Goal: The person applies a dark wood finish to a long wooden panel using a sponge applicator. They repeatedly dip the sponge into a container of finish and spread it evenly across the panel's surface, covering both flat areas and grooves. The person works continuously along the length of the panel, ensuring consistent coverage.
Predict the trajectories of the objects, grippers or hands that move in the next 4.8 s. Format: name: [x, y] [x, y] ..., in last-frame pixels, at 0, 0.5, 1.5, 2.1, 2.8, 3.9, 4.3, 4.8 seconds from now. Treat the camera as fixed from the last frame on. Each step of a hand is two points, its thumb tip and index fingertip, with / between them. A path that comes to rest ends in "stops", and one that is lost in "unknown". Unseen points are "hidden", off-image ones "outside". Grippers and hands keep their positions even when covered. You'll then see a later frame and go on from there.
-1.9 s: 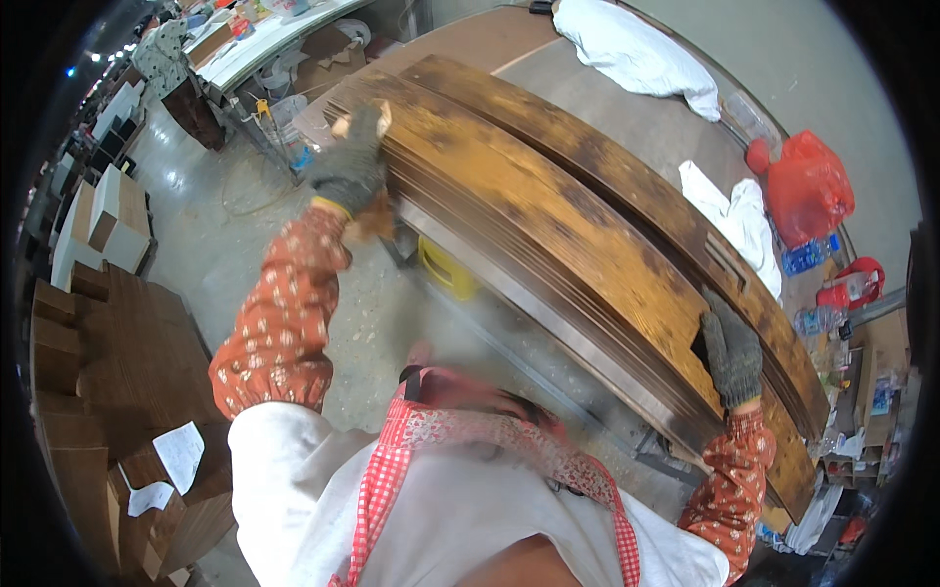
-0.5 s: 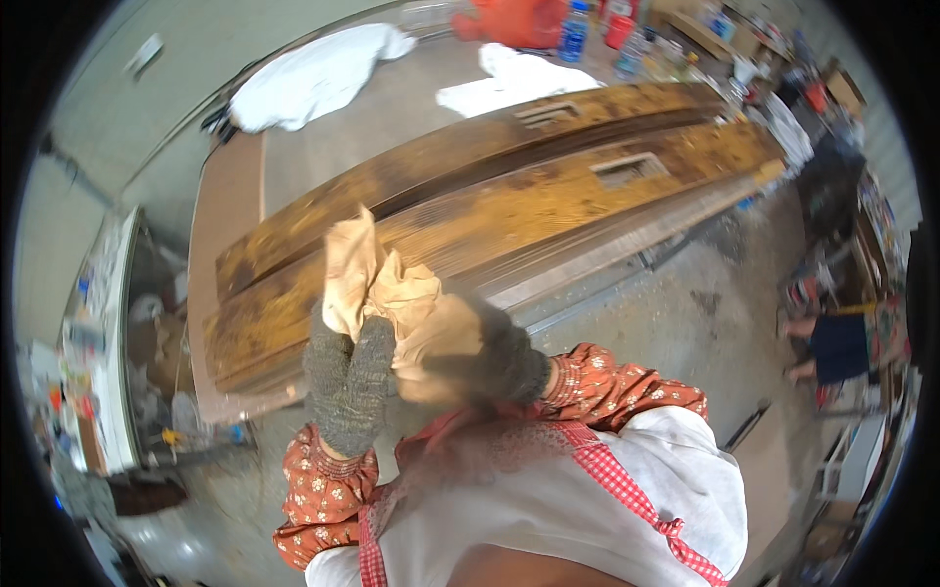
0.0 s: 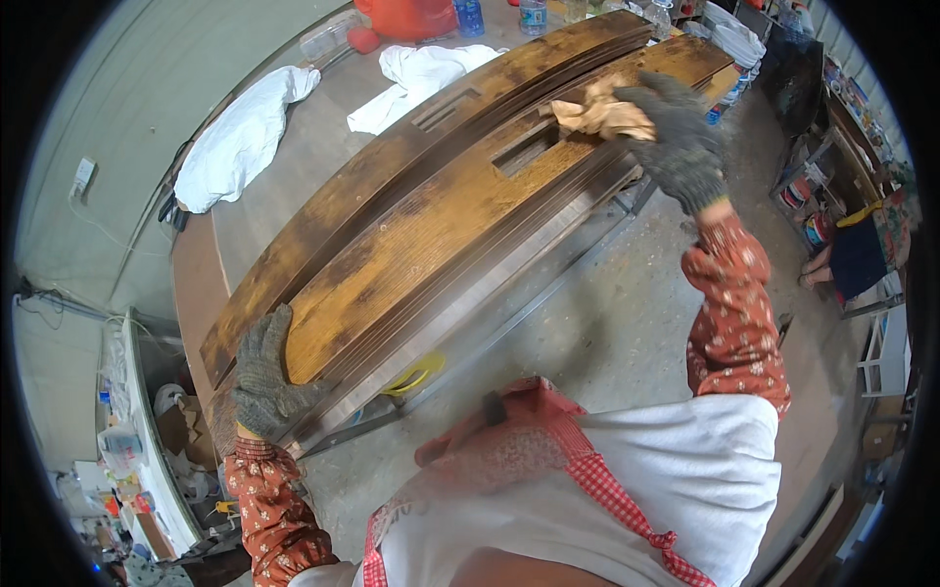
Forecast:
tan wiping cloth: [602, 113] [469, 228] [410, 358] [354, 395] [320, 416] [344, 225] [231, 433] [225, 448]
long wooden panel with cutout: [441, 217] [441, 217] [441, 217] [441, 217] [441, 217] [441, 217] [406, 284] [375, 271]
left hand: [330, 386]/[286, 312] [325, 378]/[283, 309] [297, 391]/[288, 360] [299, 389]/[295, 361] [311, 366]/[302, 340] [346, 377]/[312, 336] [350, 347]/[326, 316] [385, 345]/[374, 324]
right hand: [628, 128]/[626, 80] [380, 316]/[345, 278] [377, 398]/[360, 374] [364, 418]/[328, 419] [351, 450]/[319, 458] [353, 209]/[334, 155] [251, 421]/[229, 432] [235, 439]/[227, 450]

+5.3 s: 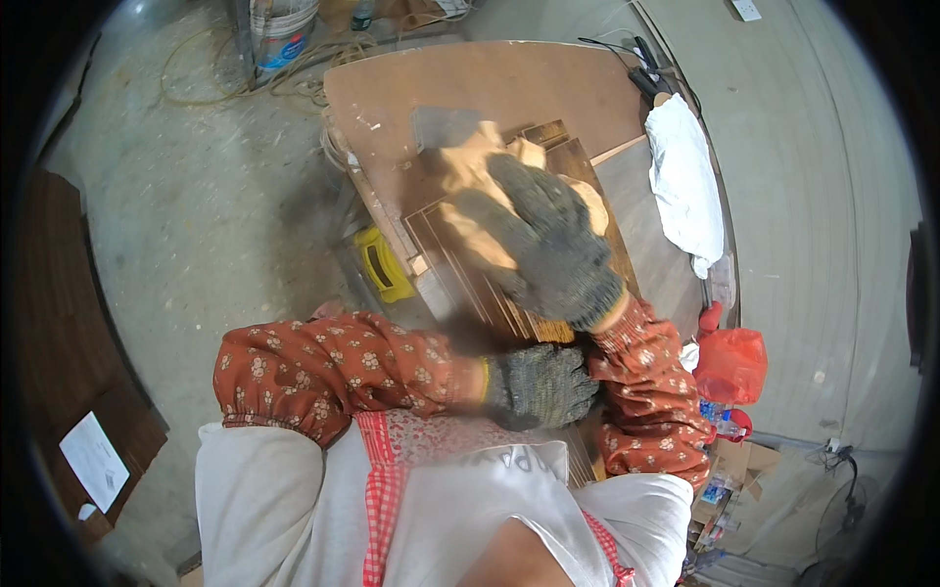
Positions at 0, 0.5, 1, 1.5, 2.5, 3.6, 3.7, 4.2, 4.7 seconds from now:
tan wiping cloth: [492, 183] [528, 207] [560, 147] [596, 176] [542, 183] [629, 362] [653, 418] [648, 447] [658, 489]
long wooden panel with cutout: [566, 345] [582, 377] [559, 349] [550, 342] [548, 379] [542, 415] [552, 408] [569, 414] [589, 439]
left hand: [562, 420]/[576, 397] [566, 409]/[595, 389] [565, 424]/[599, 397] [568, 421]/[593, 392] [571, 446]/[602, 416] [546, 449]/[587, 417] [546, 449]/[588, 415] [548, 428]/[592, 406] [585, 288]/[577, 257]
right hand: [489, 257]/[471, 197] [511, 290]/[501, 237] [546, 162]/[550, 140] [585, 179]/[585, 160] [535, 229]/[535, 182] [610, 383]/[616, 351] [633, 436]/[637, 411] [609, 461]/[633, 440] [626, 481]/[648, 474]

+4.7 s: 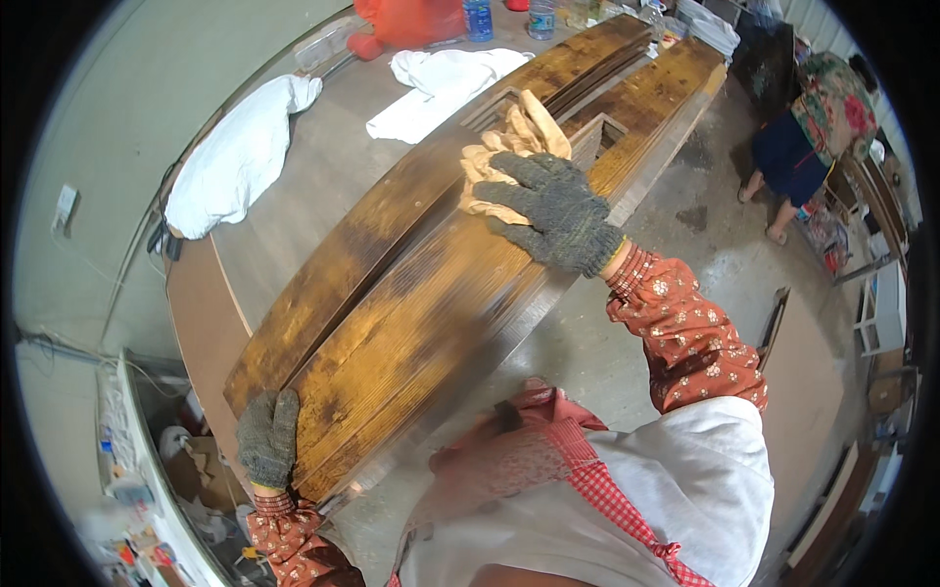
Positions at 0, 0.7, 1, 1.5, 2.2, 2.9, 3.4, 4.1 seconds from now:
tan wiping cloth: [511, 154] [498, 146] [270, 335] [533, 82] [311, 341] [222, 394] [265, 346] [510, 117]
long wooden panel with cutout: [467, 261] [437, 282] [471, 236] [457, 251] [395, 325] [349, 342] [455, 244] [465, 231]
left hand: [289, 404]/[280, 397] [242, 413]/[224, 394] [218, 410]/[215, 398] [222, 422]/[218, 409] [216, 429]/[202, 416] [227, 476]/[212, 468] [217, 482]/[202, 480] [247, 439]/[206, 421]
right hand: [499, 221]/[481, 191] [448, 224]/[417, 194] [276, 441]/[241, 408] [543, 133]/[526, 95] [328, 377]/[298, 329] [249, 462]/[237, 450] [288, 401]/[274, 388] [534, 111]/[533, 95]

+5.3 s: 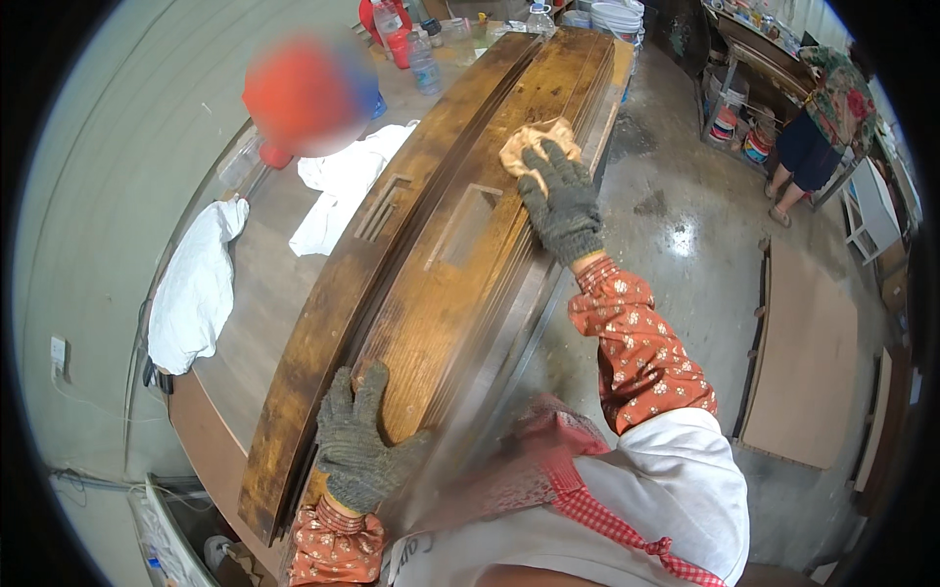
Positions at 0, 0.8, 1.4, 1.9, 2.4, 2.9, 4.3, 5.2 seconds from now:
tan wiping cloth: [536, 148] [533, 185] [521, 129] [554, 81] [560, 43] [447, 198] [482, 118] [586, 47]
long wooden panel with cutout: [438, 286] [459, 209] [474, 209] [494, 168] [480, 222] [432, 301] [519, 154] [525, 134]
left hand: [417, 442]/[373, 370] [472, 312]/[456, 246] [476, 324]/[452, 247] [489, 310]/[451, 240] [488, 344]/[392, 276] [461, 381]/[347, 332] [540, 227]/[471, 175] [539, 230]/[470, 178]
right hand: [522, 181]/[527, 150] [514, 228]/[507, 199] [523, 167]/[505, 132] [552, 113]/[529, 84] [565, 43]/[555, 14] [443, 309]/[407, 300] [483, 164]/[468, 159] [576, 87]/[559, 74]

